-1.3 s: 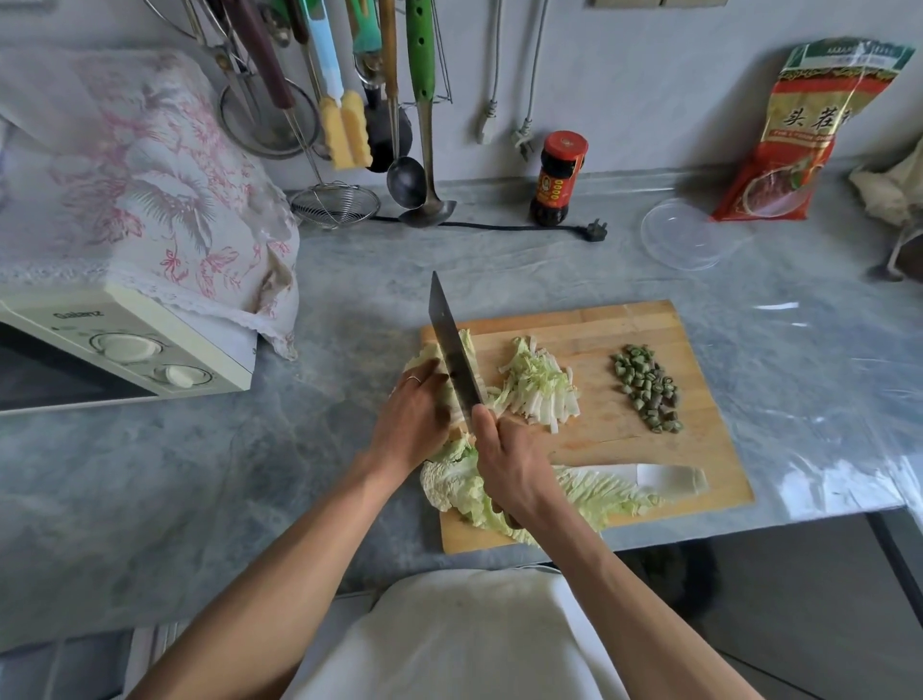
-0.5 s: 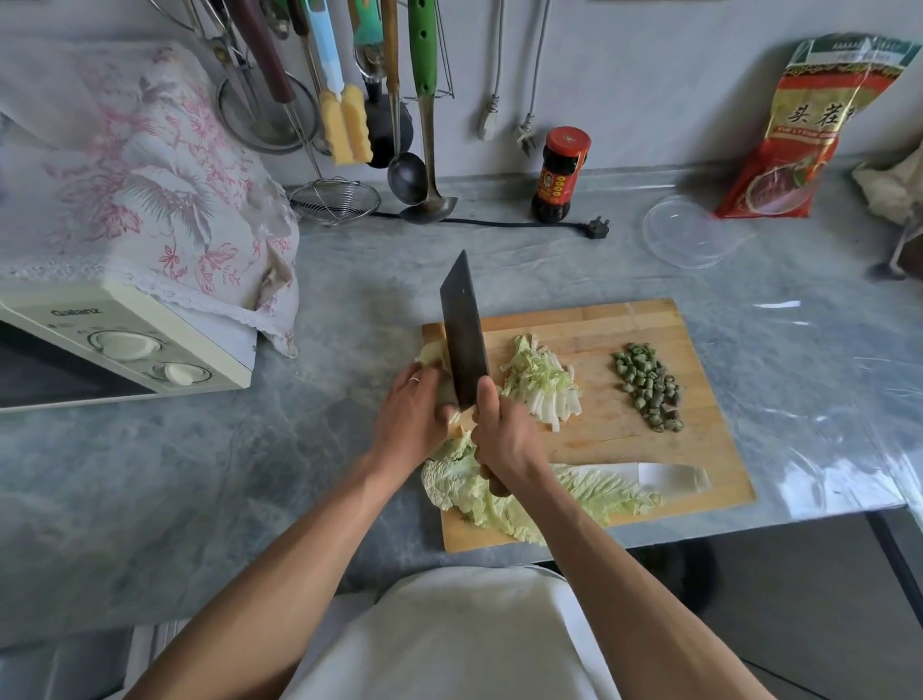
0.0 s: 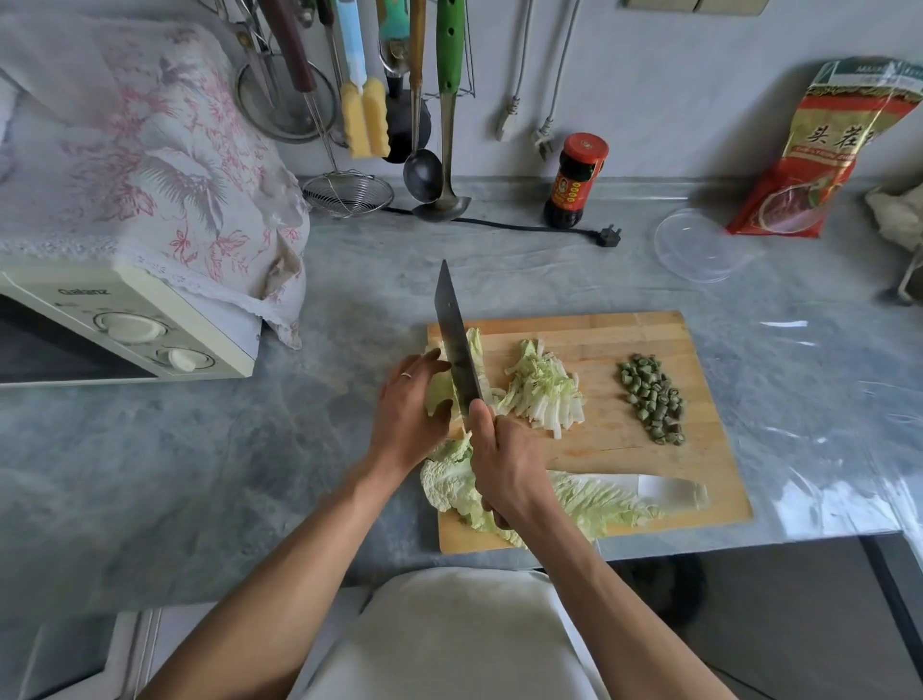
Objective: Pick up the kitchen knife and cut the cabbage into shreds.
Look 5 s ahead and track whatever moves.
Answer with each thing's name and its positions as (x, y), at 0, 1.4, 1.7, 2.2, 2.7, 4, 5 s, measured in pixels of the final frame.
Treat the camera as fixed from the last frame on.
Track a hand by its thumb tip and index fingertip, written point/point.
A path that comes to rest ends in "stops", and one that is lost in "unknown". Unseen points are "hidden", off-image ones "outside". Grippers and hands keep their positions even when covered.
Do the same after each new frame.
kitchen cleaver: (459, 346) (452, 351) (447, 346) (455, 339) (468, 326) (441, 345) (450, 341)
left hand: (444, 402)/(446, 366) (433, 374)/(429, 375) stops
right hand: (475, 403)/(480, 447) (468, 405)/(464, 448) (457, 401)/(455, 439) (463, 391)/(460, 428) (480, 364)/(480, 426) (454, 400)/(457, 440) (461, 394)/(464, 446)

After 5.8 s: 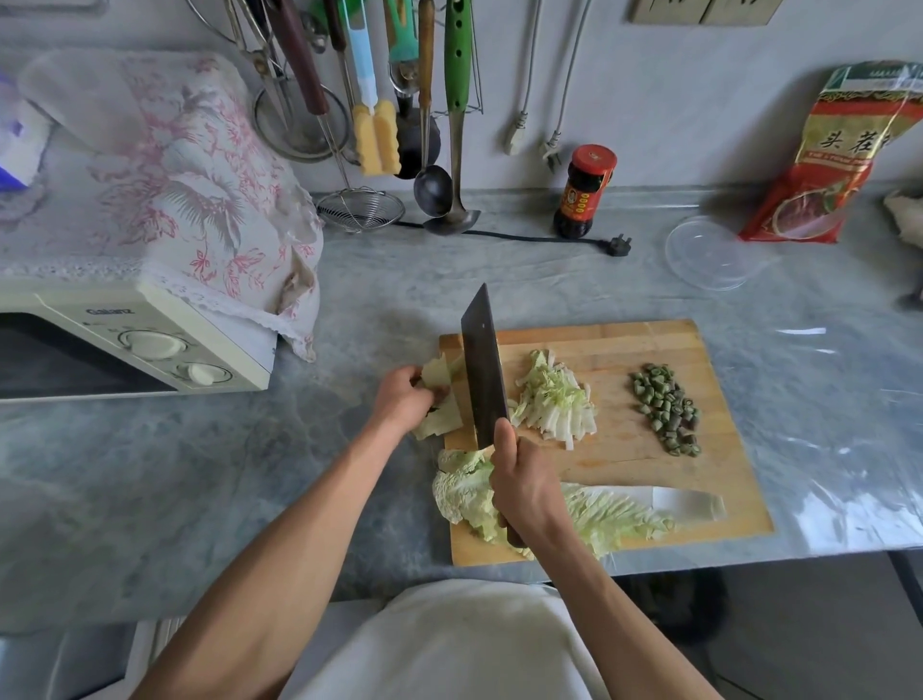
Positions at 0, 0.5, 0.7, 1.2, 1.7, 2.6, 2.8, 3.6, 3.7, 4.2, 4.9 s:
kitchen cleaver: (485, 375) (490, 365) (502, 366) (516, 376) (549, 373) (517, 366) (506, 365) (493, 360) (492, 356) (499, 348) (483, 363)
short piece of cabbage leaf: (438, 398) (438, 401) (446, 397) (438, 400) (471, 386) (479, 384) (476, 384) (474, 379) (473, 377) (474, 381) (470, 395)
left hand: (448, 387)/(438, 379) (441, 375)/(440, 372) (449, 371)/(447, 368) (441, 376)/(438, 377) (488, 372)/(467, 351) (468, 400)/(464, 377) (471, 404)/(474, 384) (476, 410)/(474, 391) (478, 406)/(474, 390) (468, 405)/(476, 391) (471, 409)/(471, 397)
right hand: (503, 417)/(502, 477) (507, 414)/(512, 466) (520, 408)/(517, 463) (536, 417)/(523, 463) (567, 417)/(551, 468) (534, 406)/(530, 468) (523, 408)/(518, 465) (499, 418)/(495, 462) (496, 412)/(492, 456) (510, 389)/(504, 447) (492, 424)/(492, 461)

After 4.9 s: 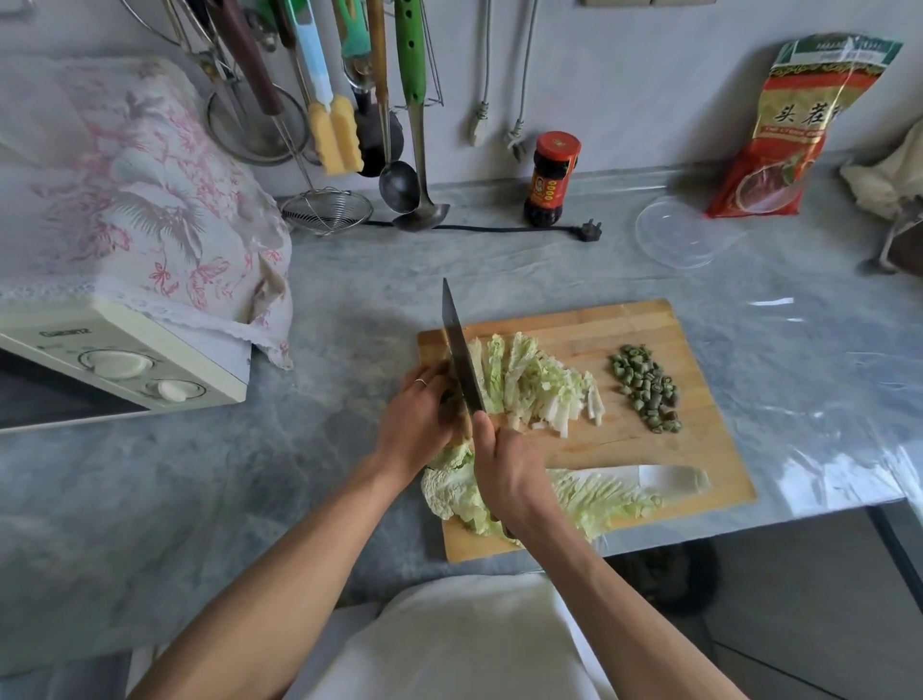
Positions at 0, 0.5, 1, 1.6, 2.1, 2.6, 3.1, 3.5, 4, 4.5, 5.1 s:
kitchen cleaver: (461, 357) (459, 341) (481, 345) (461, 363) (447, 353) (455, 344) (478, 354) (456, 355) (445, 364) (441, 344) (473, 339)
left hand: (454, 404)/(454, 391) (461, 398)/(457, 391) (450, 402)/(453, 389) (442, 401)/(444, 387) (449, 403)/(454, 399) (443, 404)/(454, 400) (442, 403)/(449, 397) (425, 394)/(438, 384) (437, 406)/(448, 402) stops
right hand: (475, 416)/(479, 454) (470, 397)/(470, 445) (490, 393)/(486, 447) (496, 413)/(479, 450) (466, 414)/(464, 448) (488, 395)/(472, 434) (499, 399)/(501, 458) (480, 400)/(478, 458) (485, 422)/(464, 446) (457, 396)/(457, 444) (497, 374)/(484, 426)

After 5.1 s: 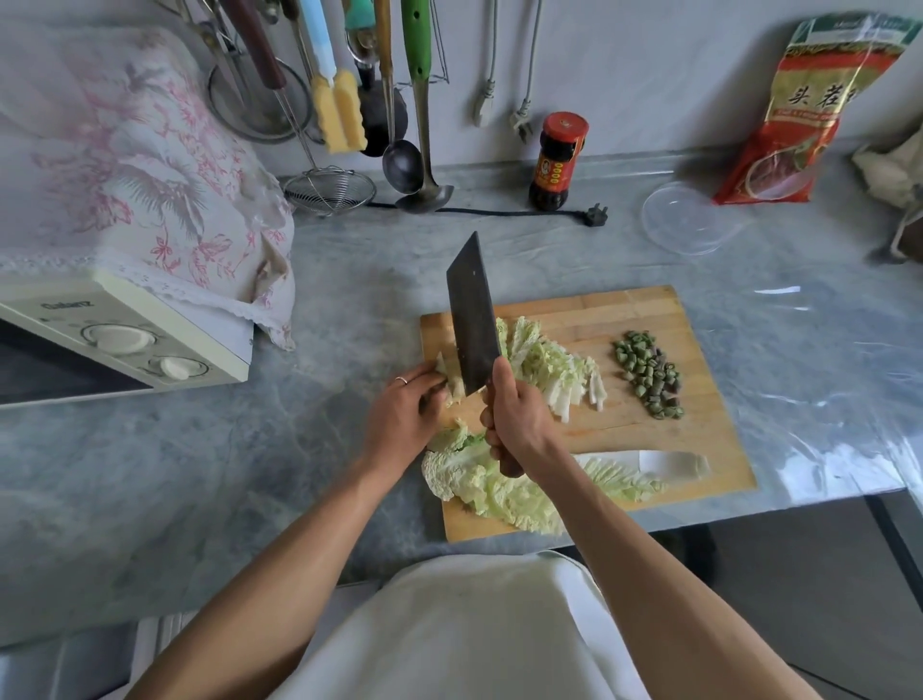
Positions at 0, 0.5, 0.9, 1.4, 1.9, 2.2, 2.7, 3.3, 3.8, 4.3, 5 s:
kitchen cleaver: (475, 320) (441, 348) (438, 350) (434, 333) (427, 320) (447, 333) (486, 324) (581, 323) (601, 345) (546, 327) (562, 321)
short piece of cabbage leaf: (448, 374) (435, 386) (433, 387) (433, 385) (431, 384) (433, 384) (455, 368) hidden hidden hidden hidden
pile of shredded cabbage: (549, 367) (549, 367) (549, 367) (549, 367) (549, 367) (549, 367) (549, 367) (545, 368) (555, 368) (514, 375) (514, 371)
left hand: (440, 390)/(447, 379) (422, 383)/(431, 370) (426, 387)/(441, 382) (426, 386)/(442, 383) (424, 390)/(440, 384) (425, 388)/(439, 383) (435, 381)/(446, 374) (500, 372)/(482, 340) (556, 371)/(512, 326) (484, 364)/(469, 335) (541, 391)/(481, 325)
right hand: (498, 356)/(484, 407) (477, 386)/(471, 427) (462, 402)/(460, 442) (455, 391)/(452, 432) (444, 387)/(447, 417) (470, 372)/(463, 435) (514, 364)/(509, 421) (610, 378)/(610, 434) (619, 405)/(629, 454) (573, 385)/(594, 431) (599, 352)/(612, 403)

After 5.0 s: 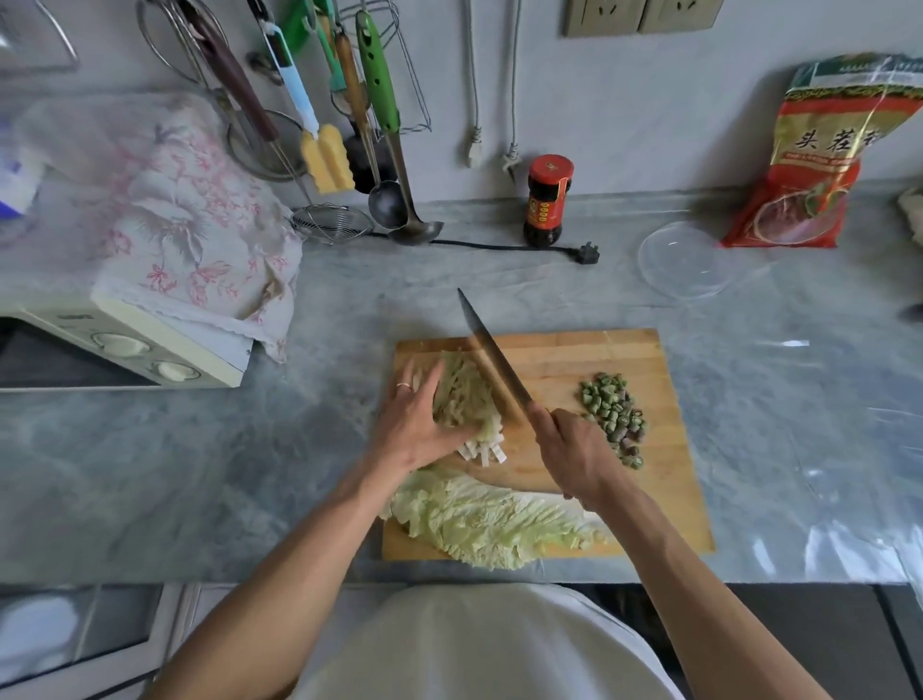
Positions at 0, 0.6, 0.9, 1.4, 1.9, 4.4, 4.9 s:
kitchen cleaver: (499, 361) (539, 365) (564, 371) (623, 404) (591, 453) (588, 469) (599, 472)
whole napa cabbage leaf: (511, 521) (511, 521) (511, 521) (481, 508) (403, 527) hidden (440, 539)
left hand: (486, 426)/(442, 356) (511, 419)/(467, 365) (491, 420)/(489, 399) (603, 532)/(577, 486) (505, 517)/(481, 489) unknown
right hand: (530, 395)/(543, 446) (570, 403)/(582, 454) (599, 419)/(599, 469) (661, 467)/(638, 504) (633, 525)/(630, 577) (634, 525)/(636, 558) (645, 525)/(635, 561)

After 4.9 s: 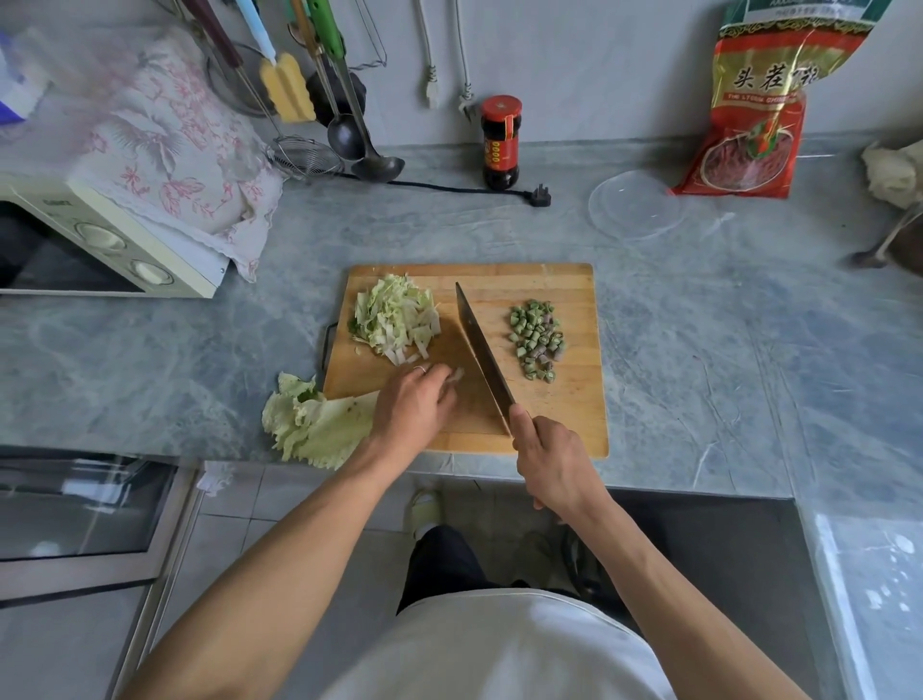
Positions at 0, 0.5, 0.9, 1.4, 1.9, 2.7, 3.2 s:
kitchen cleaver: (486, 358) (454, 343) (464, 346) (480, 349) (482, 353) (463, 353) (471, 349)
whole napa cabbage leaf: (355, 419) (266, 380) (313, 398) (327, 401) (343, 398) (338, 390) (328, 385)
left hand: (451, 392)/(450, 382) (287, 330)/(311, 334) (429, 387)/(441, 383) (428, 414)/(429, 388) (448, 401)/(446, 364) (435, 399)/(447, 381) (424, 384)/(435, 368)
right hand: (518, 402)/(514, 440) (479, 380)/(485, 433) (491, 387)/(496, 438) (506, 390)/(509, 439) (511, 396)/(514, 444) (486, 399)/(485, 449) (493, 397)/(483, 445)

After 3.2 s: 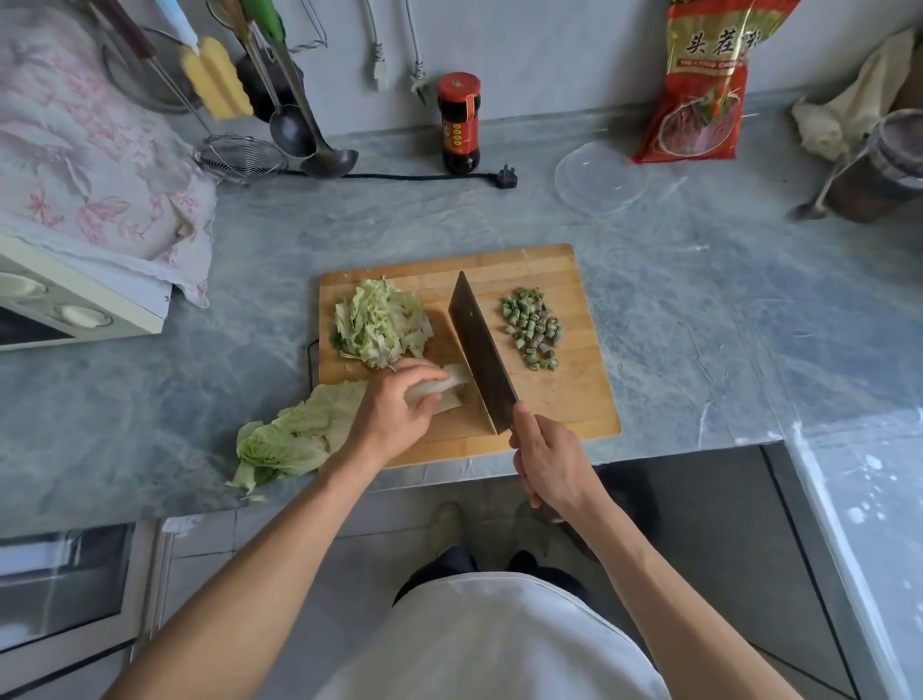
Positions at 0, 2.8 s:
kitchen cleaver: (483, 354) (451, 361)
left hand: (433, 395)/(444, 376) (436, 423)/(456, 391)
right hand: (517, 400)/(510, 448) (478, 413)/(478, 451)

